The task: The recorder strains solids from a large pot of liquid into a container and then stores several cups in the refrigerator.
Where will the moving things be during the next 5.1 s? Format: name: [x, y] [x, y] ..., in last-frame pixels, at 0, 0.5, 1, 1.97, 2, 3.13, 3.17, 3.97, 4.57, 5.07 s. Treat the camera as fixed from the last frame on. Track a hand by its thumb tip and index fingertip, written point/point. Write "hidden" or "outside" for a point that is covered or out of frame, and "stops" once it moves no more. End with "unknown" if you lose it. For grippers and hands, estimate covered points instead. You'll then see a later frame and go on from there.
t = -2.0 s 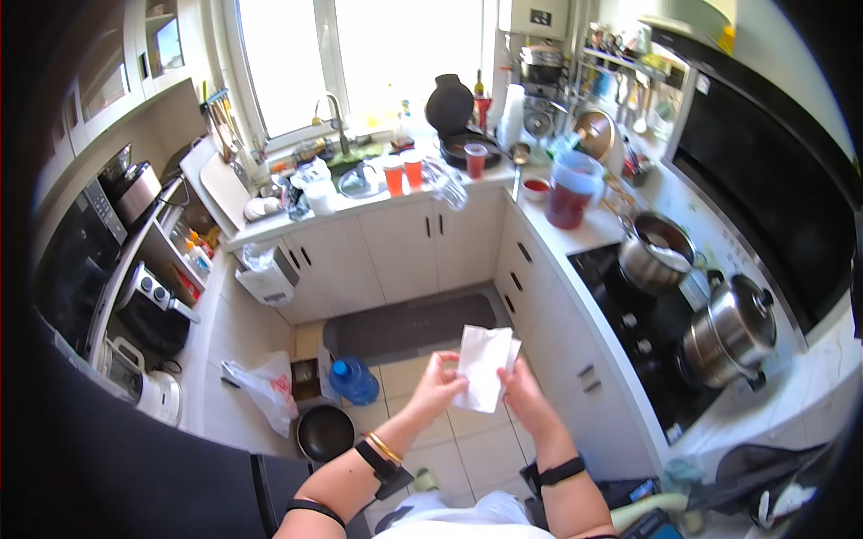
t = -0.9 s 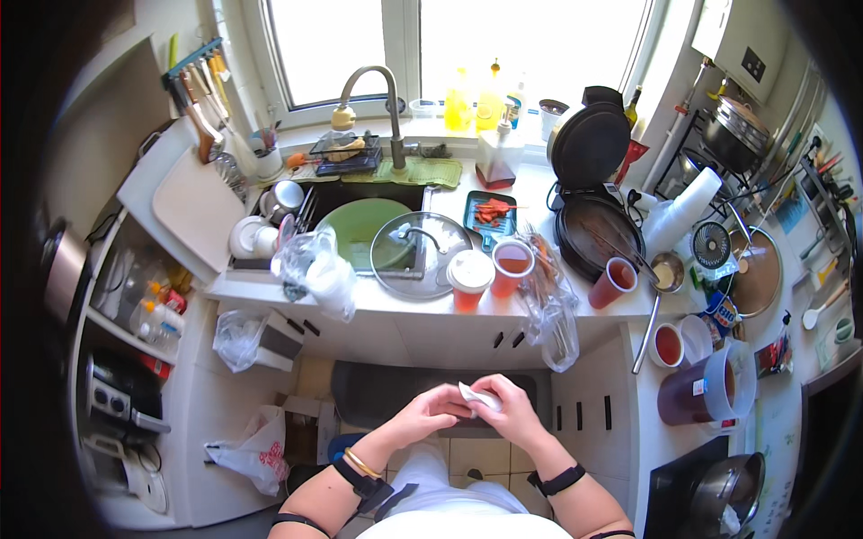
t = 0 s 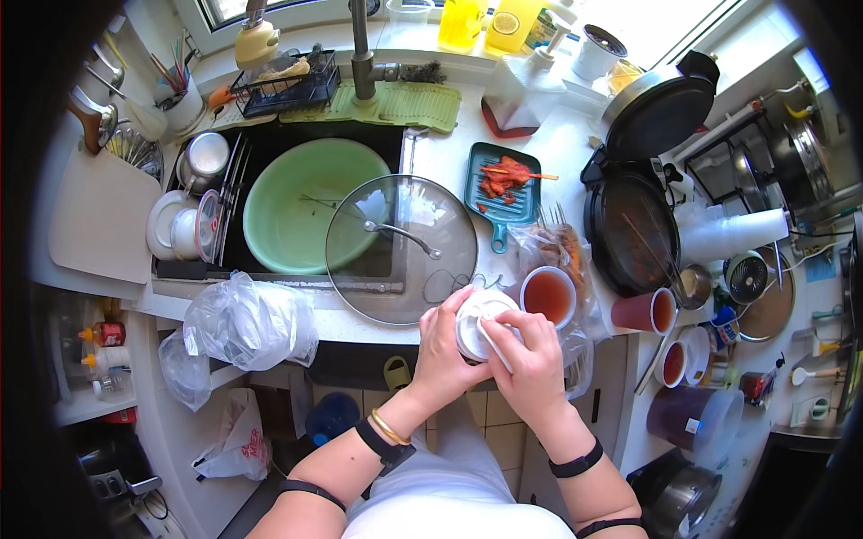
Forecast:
white paper tissue: [495, 341] [486, 340] [486, 326] [507, 317] [504, 317] [541, 292] [542, 293] [478, 311] [466, 312] [495, 350]
left hand: [500, 357]/[468, 290] [501, 358]/[472, 291] [499, 361]/[475, 291] [503, 364]/[473, 288] [502, 364]/[473, 289] [500, 362]/[470, 284] [500, 363]/[470, 283] [497, 366]/[458, 270] stops
right hand: [497, 346]/[490, 325] [490, 347]/[484, 327] [495, 326]/[489, 310] [501, 315]/[506, 299] [497, 319]/[500, 301] [516, 297]/[521, 291] [520, 296]/[523, 290] [477, 315]/[471, 307] [477, 336]/[465, 322] [498, 361]/[492, 353]

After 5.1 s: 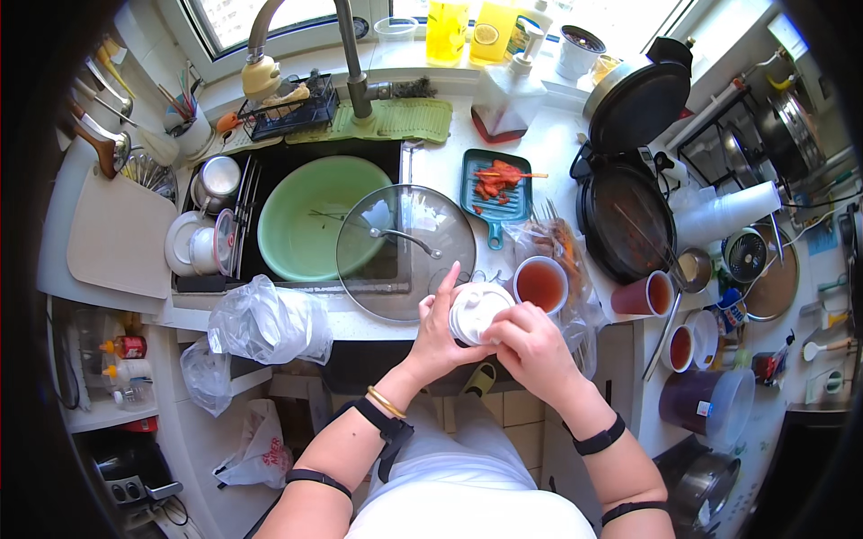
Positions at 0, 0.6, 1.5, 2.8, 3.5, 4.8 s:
white paper tissue: [494, 337] [456, 314] [497, 329] [487, 317] [480, 311] [473, 289]
left hand: [493, 350]/[455, 266] [484, 330]/[461, 267] [489, 352]/[464, 274] [485, 362]/[475, 289] [486, 362]/[479, 292] [485, 360]/[468, 280]
right hand: [498, 348]/[490, 339] [461, 344]/[454, 326] [501, 344]/[488, 330] [500, 331]/[488, 314] [493, 318]/[483, 303] [479, 288]/[475, 284]

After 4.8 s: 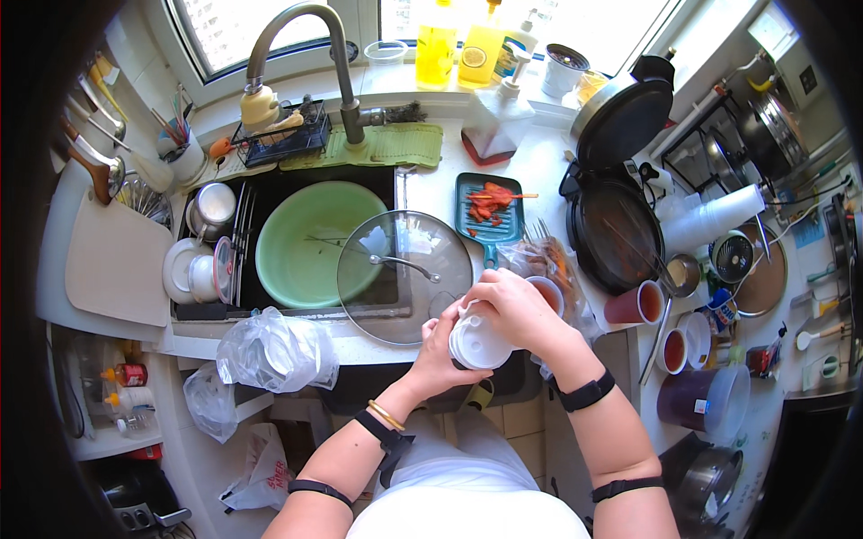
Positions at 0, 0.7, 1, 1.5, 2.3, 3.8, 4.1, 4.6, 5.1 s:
white paper tissue: [472, 310] [494, 361] [503, 323] [489, 375] [513, 337] [484, 392] [526, 397] [511, 380] [441, 339]
lidded plastic cup of red drink: [479, 341] [481, 340] [483, 340] [482, 339] [483, 345] [474, 344] [479, 345] [470, 368] [452, 389]
right hand: [478, 309]/[474, 306] [501, 362]/[495, 353] [507, 328]/[507, 319] [499, 375]/[497, 368] [514, 339]/[516, 333] [490, 390]/[480, 390] [532, 389]/[524, 387] [520, 367]/[512, 361] [478, 347]/[458, 351]

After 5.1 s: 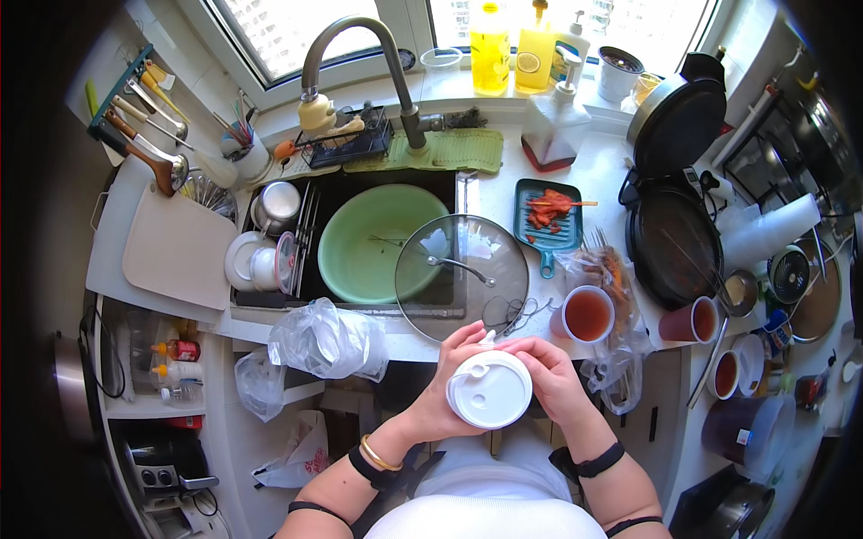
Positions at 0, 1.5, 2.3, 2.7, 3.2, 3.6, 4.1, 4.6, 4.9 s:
white paper tissue: [488, 341] [539, 397] [531, 388] [505, 351] [522, 340] stops
lidded plastic cup of red drink: [488, 389] [488, 168] [497, 170] stops
clear plastic bag of lids: [328, 342] [328, 342] [328, 342] [328, 342] [328, 342] [328, 342] [328, 342] [328, 342] [348, 325]
left hand: [497, 427]/[494, 348] [507, 180]/[470, 154] [524, 383]/[528, 364] [505, 348]/[512, 344] [517, 355]/[525, 347] [519, 386]/[523, 374] [489, 401]/[481, 402] [361, 378]/[300, 367] [391, 355]/[319, 335]
right hand: [524, 353]/[504, 354] [548, 391]/[539, 394] [536, 374]/[526, 374] [555, 384]/[544, 382] [710, 374]/[701, 371] [754, 289]/[752, 283] [733, 278]/[732, 278] [400, 393]/[377, 378] [366, 327]/[352, 316]

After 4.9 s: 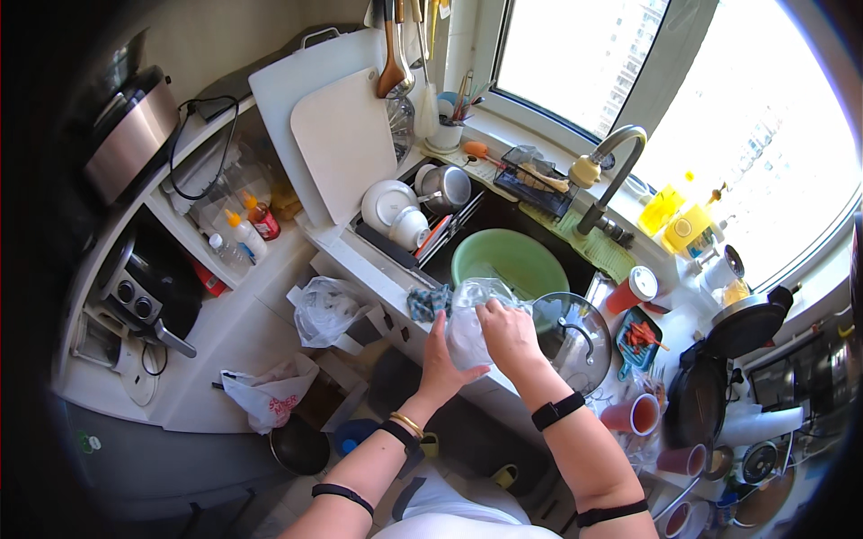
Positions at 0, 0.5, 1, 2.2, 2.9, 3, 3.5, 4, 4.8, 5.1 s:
white plastic cup lid: hidden hidden hidden [544, 350] [544, 438] [547, 441] [565, 450] [578, 465] [665, 427] [638, 408]
white plastic cup lid: hidden hidden hidden [534, 348] [549, 409] [550, 414] [558, 449] [570, 462] [591, 425] [599, 416]
left hand: [484, 367]/[439, 314] [478, 359]/[451, 312] [478, 361]/[456, 314] [465, 378]/[444, 333] [528, 414]/[555, 414] [531, 419]/[559, 419] [559, 470]/[562, 417] [574, 478]/[579, 433] [587, 417]/[603, 410] [595, 407]/[610, 404]
right hand: [490, 335]/[484, 319] [481, 352]/[481, 316] [478, 358]/[487, 316] [525, 386]/[563, 327] [549, 479]/[580, 411] [551, 483]/[582, 415] [544, 491]/[581, 427] [557, 492]/[586, 439] [646, 436]/[681, 412] [623, 427]/[653, 393]

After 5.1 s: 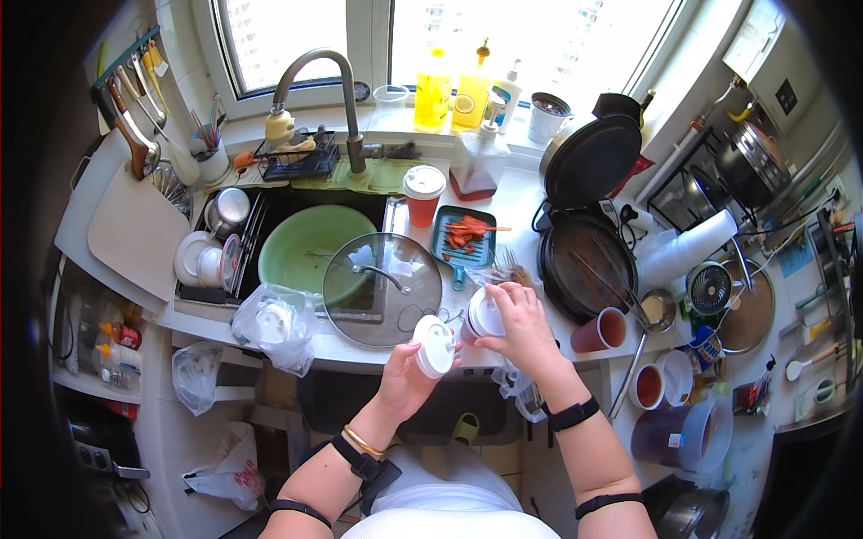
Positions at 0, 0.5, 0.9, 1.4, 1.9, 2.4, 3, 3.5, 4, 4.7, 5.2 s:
white plastic cup lid: [433, 346] [445, 342] [462, 360] [463, 365] [464, 361] [467, 362] [466, 362] [464, 362] [482, 377] [614, 356] [591, 329]
left hand: [415, 342]/[445, 326] [443, 352]/[448, 313] [467, 384]/[479, 328] [466, 390]/[478, 333] [468, 385]/[478, 331] [470, 385]/[478, 331] [468, 386]/[478, 331] [468, 385]/[477, 329] [489, 379]/[487, 341] [599, 345]/[602, 343] [584, 327]/[573, 318]
right hand: [484, 340]/[493, 289] [488, 309]/[499, 280] [483, 294]/[489, 283] [483, 298]/[481, 292] [507, 290]/[503, 296] [499, 290]/[504, 295] [494, 295]/[495, 297] [491, 292]/[485, 292] [520, 352]/[519, 321] [599, 376]/[627, 333] unknown

